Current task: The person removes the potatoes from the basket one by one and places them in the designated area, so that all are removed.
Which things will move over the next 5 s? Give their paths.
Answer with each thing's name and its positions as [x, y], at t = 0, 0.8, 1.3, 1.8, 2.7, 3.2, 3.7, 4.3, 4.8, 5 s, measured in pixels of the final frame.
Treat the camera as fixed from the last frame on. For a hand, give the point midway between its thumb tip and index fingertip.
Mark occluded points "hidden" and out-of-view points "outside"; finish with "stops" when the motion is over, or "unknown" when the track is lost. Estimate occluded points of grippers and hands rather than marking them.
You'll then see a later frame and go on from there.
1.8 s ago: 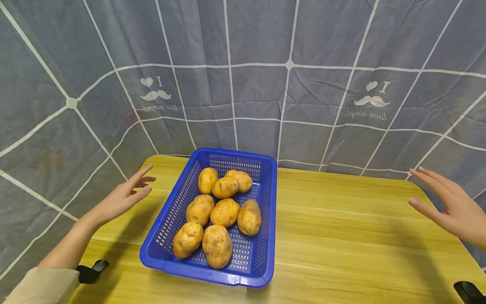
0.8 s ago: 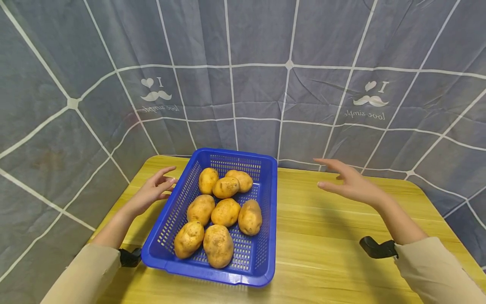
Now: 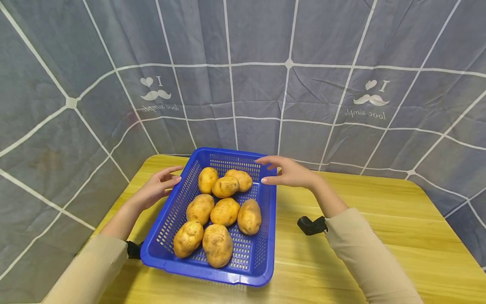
yellow potato: [226, 187] [226, 187] [225, 187] [225, 187] [225, 184] [228, 178] [236, 171] [250, 166] [264, 165] [271, 163]
right hand: [257, 172] [224, 174] [214, 180] [214, 186] [215, 183] [220, 176] [229, 169] [244, 163] [258, 161] [266, 160]

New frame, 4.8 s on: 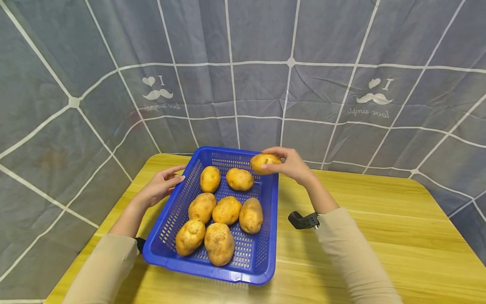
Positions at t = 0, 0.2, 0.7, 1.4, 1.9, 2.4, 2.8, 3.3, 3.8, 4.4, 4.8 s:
yellow potato: [266, 164] [272, 162] [286, 161] [301, 173] [304, 180] [306, 178] [305, 175] [303, 173] [302, 173] [298, 178] [298, 178]
right hand: [260, 160] [268, 159] [281, 158] [297, 169] [300, 176] [304, 175] [303, 174] [301, 173] stops

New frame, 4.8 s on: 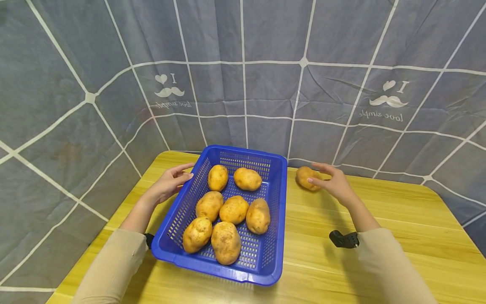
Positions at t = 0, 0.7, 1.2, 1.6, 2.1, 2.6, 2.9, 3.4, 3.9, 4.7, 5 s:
yellow potato: [258, 216] [258, 216] [258, 216] [258, 216] [258, 216] [258, 216] [258, 216] [257, 221] [256, 222] stops
right hand: [308, 172] [292, 182] [275, 188] [260, 193] [249, 207] [249, 216] [251, 218] [252, 221] stops

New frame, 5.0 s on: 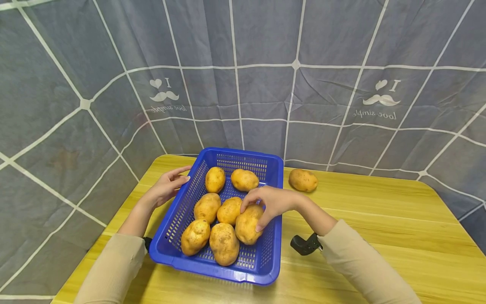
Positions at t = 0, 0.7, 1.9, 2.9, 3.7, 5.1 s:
yellow potato: [250, 224] [251, 218] [270, 203] [290, 194] [309, 194] [334, 196]
right hand: [246, 224] [247, 217] [269, 201] [290, 193] [310, 192] [334, 193]

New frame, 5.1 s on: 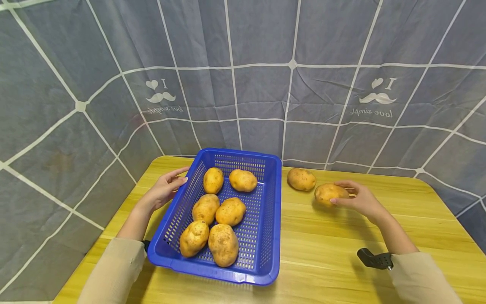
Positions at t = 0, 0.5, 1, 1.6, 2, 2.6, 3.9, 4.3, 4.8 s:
yellow potato: [332, 195] [334, 191] [336, 189] [334, 184] [332, 181] [330, 179] [325, 178] stops
right hand: [332, 192] [335, 188] [337, 186] [334, 182] [333, 180] [329, 177] [330, 172] [331, 161] [317, 151]

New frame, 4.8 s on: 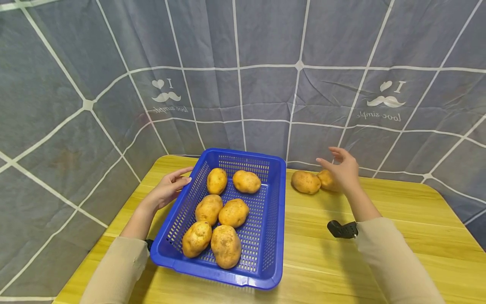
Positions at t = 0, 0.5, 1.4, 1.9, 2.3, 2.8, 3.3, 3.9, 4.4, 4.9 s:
right hand: [322, 153] [303, 147] [265, 151] [254, 159] [246, 164] [243, 171] [242, 177] [238, 179] [235, 178] [237, 174]

